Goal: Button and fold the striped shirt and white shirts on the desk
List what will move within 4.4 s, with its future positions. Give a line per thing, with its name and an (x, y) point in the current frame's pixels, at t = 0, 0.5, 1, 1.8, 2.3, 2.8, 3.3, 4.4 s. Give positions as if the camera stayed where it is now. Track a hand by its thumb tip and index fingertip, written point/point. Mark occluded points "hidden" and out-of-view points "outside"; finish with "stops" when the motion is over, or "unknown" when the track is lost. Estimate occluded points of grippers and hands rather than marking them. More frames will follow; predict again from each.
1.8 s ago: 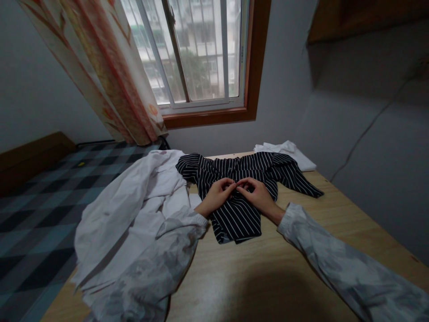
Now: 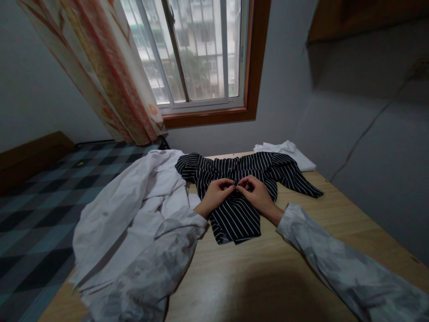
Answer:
left hand: (236, 187)/(236, 185) (235, 187)/(234, 184) (236, 187)/(235, 185) (235, 188)/(237, 187) (239, 189)/(238, 189) (237, 184)/(237, 187) (227, 175)/(223, 170) (211, 160)/(209, 164)
right hand: (238, 186)/(240, 186) (238, 187)/(239, 188) (240, 188)/(236, 188) (240, 189)/(238, 190) (240, 188)/(241, 192) (241, 184)/(241, 187) (245, 182)/(244, 183) (264, 155)/(265, 156)

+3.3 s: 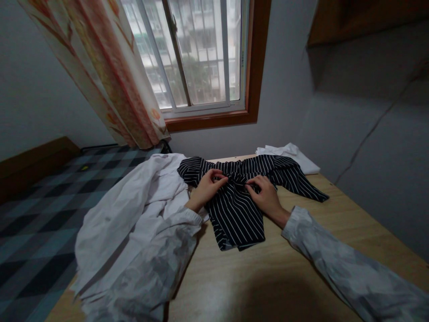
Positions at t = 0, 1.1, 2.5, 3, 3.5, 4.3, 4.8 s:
left hand: (229, 179)/(225, 174) (213, 163)/(212, 168) (233, 196)/(231, 199) (234, 187)/(234, 189) (232, 191)/(227, 184) (232, 201)/(232, 202) (240, 187)/(240, 190)
right hand: (247, 185)/(247, 187) (266, 159)/(268, 159) (255, 197)/(258, 196) (254, 204)/(260, 201) (253, 204)/(258, 203) (254, 197)/(253, 201) (243, 183)/(242, 177)

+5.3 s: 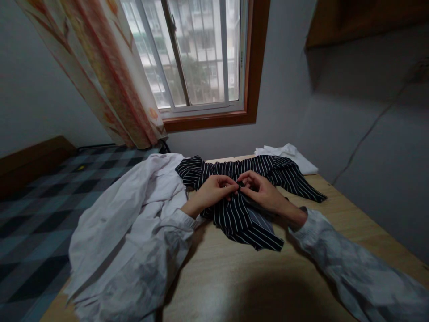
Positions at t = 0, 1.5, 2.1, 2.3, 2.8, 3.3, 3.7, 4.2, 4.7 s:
left hand: (239, 188)/(238, 191) (239, 188)/(239, 192) (238, 187)/(239, 190) (238, 187)/(239, 189) (239, 189)/(241, 193) (242, 195)/(242, 196) stops
right hand: (240, 188)/(238, 182) (242, 186)/(243, 185) (242, 182)/(241, 189) (241, 184)/(240, 187) (240, 192)/(242, 191) (241, 198)/(242, 196) (242, 199)/(242, 198) stops

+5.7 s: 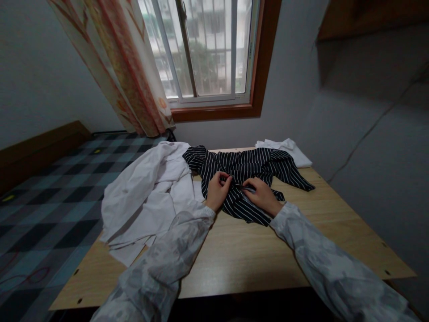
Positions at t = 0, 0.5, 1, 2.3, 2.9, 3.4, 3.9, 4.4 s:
left hand: (231, 177)/(228, 177) (237, 196)/(232, 201) (235, 200)/(239, 198) (235, 194)/(235, 192) (235, 193)/(235, 192) (233, 191)/(234, 191) stops
right hand: (244, 189)/(243, 189) (246, 190)/(244, 189) (241, 189)/(243, 188) (237, 187)/(238, 188) stops

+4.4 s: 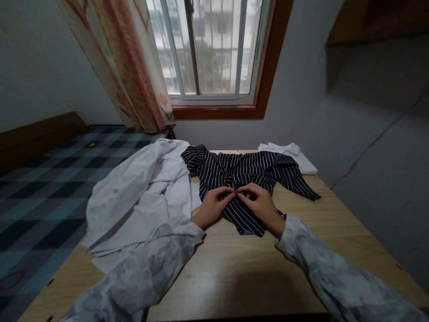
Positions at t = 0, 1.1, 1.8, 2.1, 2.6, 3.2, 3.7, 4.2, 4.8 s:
left hand: (235, 194)/(237, 193) (234, 193)/(235, 193) (238, 197)/(236, 195) (236, 198)/(235, 196) (236, 195)/(237, 200) (235, 195)/(236, 200) (235, 194)/(236, 194) (233, 193)/(232, 192) (210, 167)/(203, 159)
right hand: (238, 194)/(237, 194) (238, 195)/(237, 196) (240, 195)/(238, 195) (239, 195)/(238, 196) (239, 195)/(239, 197) (239, 195)/(239, 197) (239, 194)/(238, 197) (240, 195)/(237, 193) (271, 168)/(283, 157)

